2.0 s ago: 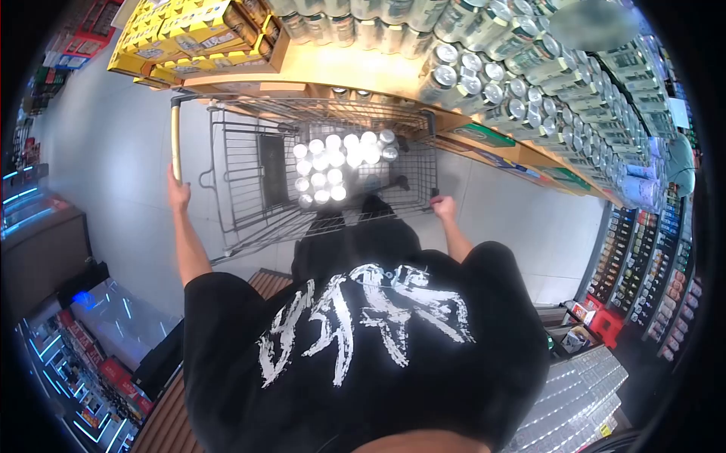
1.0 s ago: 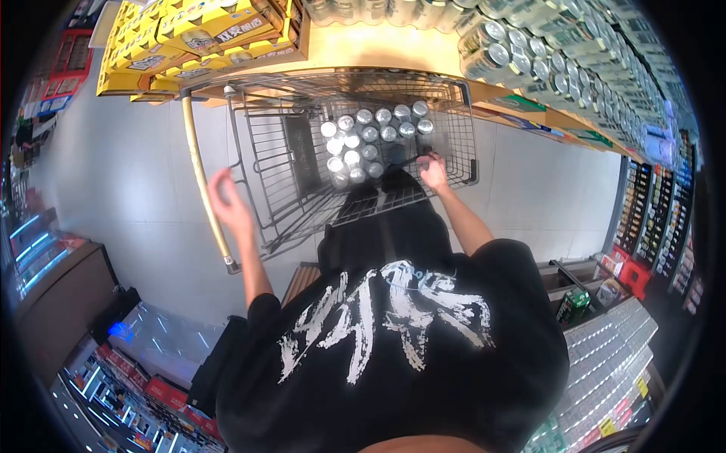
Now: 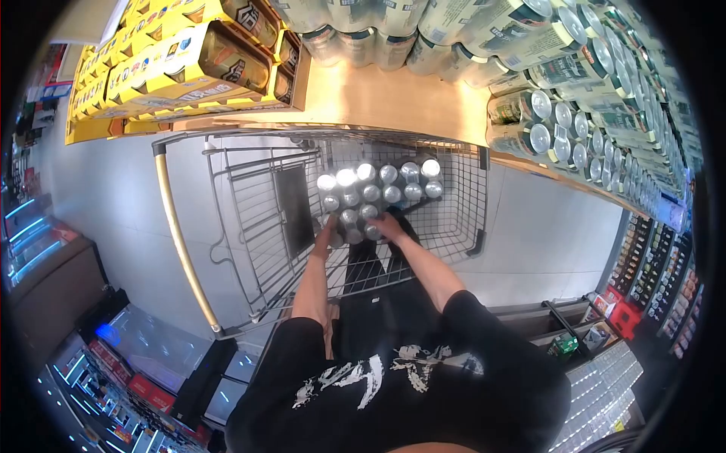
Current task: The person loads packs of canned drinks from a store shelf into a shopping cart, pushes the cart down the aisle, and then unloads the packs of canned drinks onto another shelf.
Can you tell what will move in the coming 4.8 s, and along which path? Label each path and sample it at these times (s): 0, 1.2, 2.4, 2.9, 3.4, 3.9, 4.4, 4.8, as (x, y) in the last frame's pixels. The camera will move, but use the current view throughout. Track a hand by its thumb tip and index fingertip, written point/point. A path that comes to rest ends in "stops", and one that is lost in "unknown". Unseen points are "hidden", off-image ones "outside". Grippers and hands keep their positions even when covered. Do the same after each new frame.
six-pack of green cans: (353, 224) (388, 211) (458, 97) (469, 104) stops
six-pack of green cans: (411, 182) (411, 182) (411, 182) (411, 182) (411, 182) (409, 183) (418, 208) (424, 214)
left hand: (330, 217)/(332, 222) (330, 227)/(342, 223) (444, 88)/(428, 83) (444, 92)/(443, 92) (389, 196)/(385, 195) (392, 195)/(384, 192) (415, 195)/(399, 185) (405, 207)/(396, 206)
right hand: (366, 221)/(374, 215) (433, 248)/(434, 229) (513, 117)/(506, 109) (503, 154)/(504, 145) (450, 197)/(444, 194) (424, 175)/(430, 182) (436, 212)/(430, 218) (442, 223)/(446, 225)

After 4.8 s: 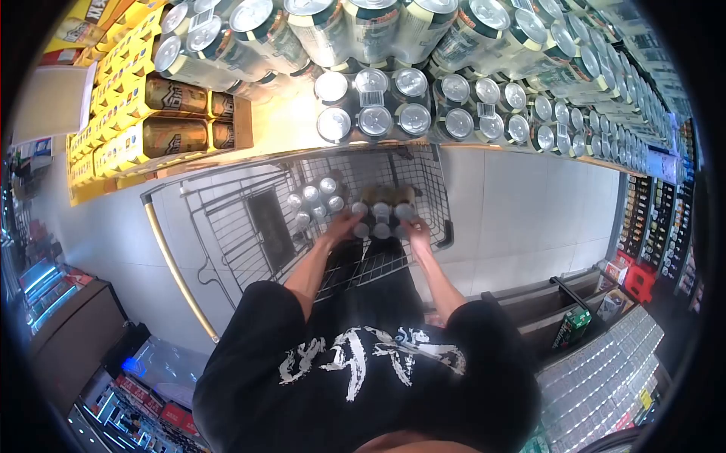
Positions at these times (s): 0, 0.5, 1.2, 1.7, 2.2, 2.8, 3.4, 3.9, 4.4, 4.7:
six-pack of green cans: (382, 215) (315, 239) (265, 189) (267, 157) (269, 131) (278, 124) stops
left hand: (360, 213)/(357, 212) (287, 257)/(283, 261) (226, 198)/(221, 204) (227, 165)/(230, 164) (240, 174)/(260, 165) (256, 175)/(262, 157) (269, 190)/(271, 170) (290, 233)/(292, 225) (282, 213)/(287, 208) (284, 204)/(291, 202)
right hand: (402, 221)/(408, 222) (352, 252)/(368, 252) (305, 192)/(319, 196) (299, 165)/(312, 166) (302, 144)/(311, 138) (313, 164)/(305, 160) (319, 191)/(320, 162) (354, 219)/(356, 214) (337, 198)/(340, 194) (331, 183)/(339, 183)

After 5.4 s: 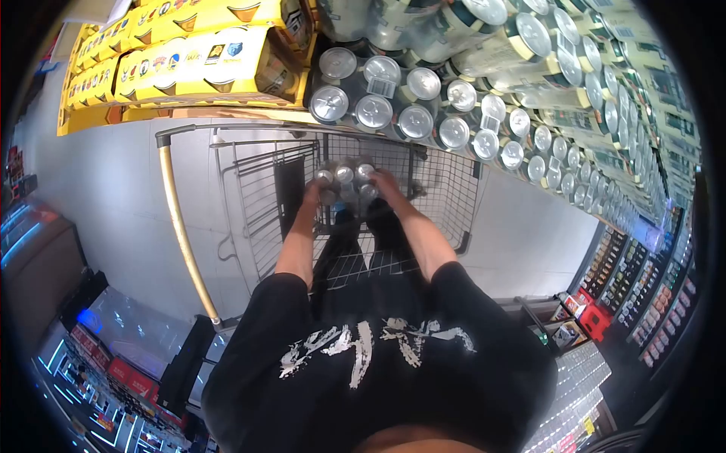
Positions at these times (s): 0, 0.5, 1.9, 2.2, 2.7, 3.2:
six-pack of green cans: (346, 183) (364, 221) (549, 412) outside outside outside
left hand: (327, 179)/(326, 177) (341, 223)/(329, 208) (362, 147)/(321, 89) (396, 342)/(405, 333) outside outside
right hand: (369, 175)/(372, 173) (385, 221)/(397, 209) (471, 166)/(500, 116) (441, 172)/(504, 127) (424, 147)/(486, 108) (427, 216)/(461, 195)

